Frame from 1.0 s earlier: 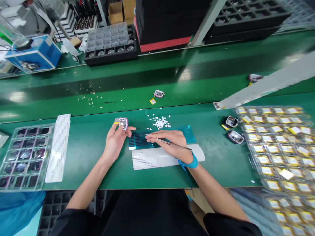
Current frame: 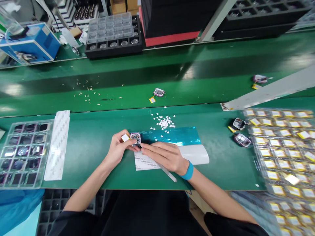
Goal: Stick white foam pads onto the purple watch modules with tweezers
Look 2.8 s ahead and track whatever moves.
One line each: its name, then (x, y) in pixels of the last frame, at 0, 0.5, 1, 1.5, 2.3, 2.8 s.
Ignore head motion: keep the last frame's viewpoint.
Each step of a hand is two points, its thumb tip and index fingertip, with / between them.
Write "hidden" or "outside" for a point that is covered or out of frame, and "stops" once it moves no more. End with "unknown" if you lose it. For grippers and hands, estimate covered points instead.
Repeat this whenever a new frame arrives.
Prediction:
metal tweezers: (162, 168) (160, 169) (160, 170) (166, 157) (163, 158) (161, 162)
purple watch module with yellow battery: (135, 138) (138, 140) (138, 141) (137, 137) (133, 133) (120, 121)
left hand: (141, 141)/(130, 141) (144, 143)/(133, 142) (143, 143)/(133, 143) (141, 137)/(134, 134) (138, 134)/(132, 133) (119, 125)/(118, 118)
right hand: (149, 152)/(142, 151) (147, 153)/(141, 153) (147, 153)/(140, 153) (149, 148)/(143, 143) (149, 150)/(143, 143) (149, 151)/(140, 150)

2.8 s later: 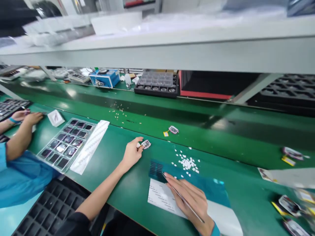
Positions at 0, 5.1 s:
metal tweezers: (183, 198) (187, 208)
purple watch module with yellow battery: (146, 144) (132, 122)
right hand: (170, 183)/(167, 175) (176, 190)/(170, 178)

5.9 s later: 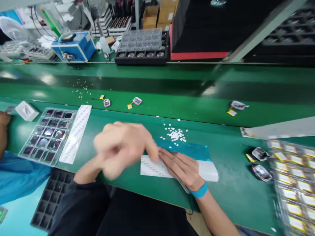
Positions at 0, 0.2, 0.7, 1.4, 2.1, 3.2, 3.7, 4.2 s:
metal tweezers: (177, 177) (176, 176) (181, 163) (185, 157) (165, 162) (168, 161) (171, 160) (186, 173)
purple watch module with yellow battery: (137, 101) (137, 101) (135, 101) (157, 135) (155, 142) (156, 143) (156, 144) (160, 150)
left hand: (135, 136)/(131, 144) (133, 98)/(128, 114) (135, 101)/(136, 99) (155, 131)/(155, 126) (155, 143)/(163, 139) (158, 141)/(160, 141) (159, 143)/(162, 142) (159, 150)/(167, 137)
right hand: (164, 159)/(158, 153) (161, 157)/(157, 154) (169, 149)/(162, 142) (176, 146)/(170, 140) (162, 146)/(158, 136) (166, 144)/(161, 144) (164, 146)/(162, 144) (170, 151)/(166, 150)

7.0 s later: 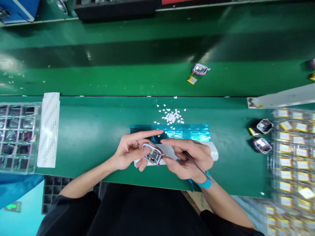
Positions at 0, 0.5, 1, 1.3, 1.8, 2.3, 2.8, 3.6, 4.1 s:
metal tweezers: (196, 165) (182, 145) (176, 154) (178, 148) (173, 141) (164, 157) (159, 159) (170, 128) (217, 160)
purple watch module with yellow battery: (153, 154) (151, 148) (149, 146) (149, 145) (149, 142) (148, 140) (146, 140) (148, 143) (156, 168)
left hand: (152, 150)/(162, 131) (155, 145)/(157, 144) (155, 143)/(158, 142) (155, 143)/(158, 141) (153, 141)/(157, 136) (151, 141)/(153, 128) (150, 141)/(152, 130) (153, 142)/(153, 127) (161, 168)/(162, 167)
right hand: (162, 153)/(160, 142) (157, 139)/(157, 139) (161, 139)/(152, 137) (160, 135)/(155, 132) (171, 130)/(159, 122) (168, 137)/(152, 135) (164, 141)/(149, 133) (152, 139)/(153, 141) (198, 153)/(174, 148)

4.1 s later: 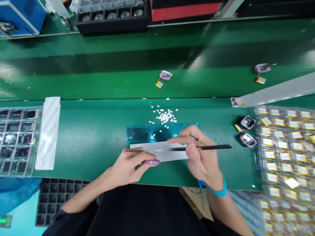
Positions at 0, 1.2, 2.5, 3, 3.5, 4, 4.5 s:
metal tweezers: (201, 148) (192, 155) (180, 156) (163, 139) (182, 133) (156, 142) (154, 153)
purple watch module with yellow battery: (151, 162) (150, 157) (154, 156) (141, 143) (151, 152) (134, 122) (130, 125)
left hand: (155, 162)/(157, 161) (152, 156)/(153, 149) (158, 159)/(159, 151) (140, 143)/(146, 141) (145, 147)/(152, 147) (134, 123)/(132, 126) (133, 126)/(125, 131)
right hand: (185, 143)/(166, 142) (185, 149)/(173, 152) (169, 151)/(159, 152) (154, 137)/(147, 136) (168, 124)/(160, 118) (153, 141)/(147, 134) (144, 144)/(137, 142)

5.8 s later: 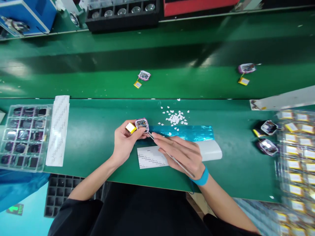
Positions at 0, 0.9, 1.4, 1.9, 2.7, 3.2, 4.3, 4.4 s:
metal tweezers: (171, 155) (160, 142) (176, 133) (161, 145) (162, 141) (162, 141) (167, 147) (167, 147)
purple watch module with yellow battery: (142, 125) (145, 133) (135, 128) (87, 89) (83, 94) stops
purple watch module with yellow battery: (144, 75) (144, 75) (144, 75) (144, 75) (133, 92) (135, 96) (151, 138) (150, 139)
left hand: (147, 128)/(140, 124) (146, 128)/(154, 122) (133, 119)/(151, 120) (98, 86)/(92, 86) (127, 87)/(126, 87) (126, 93)/(120, 90) (157, 137)/(144, 141) (158, 137)/(144, 142)
right hand: (161, 147)/(155, 138) (157, 142)/(146, 129) (168, 134)/(157, 124) (150, 144)/(146, 140) (164, 140)/(159, 133) (163, 139)/(158, 136) (159, 139)/(155, 130) (160, 138)/(155, 129)

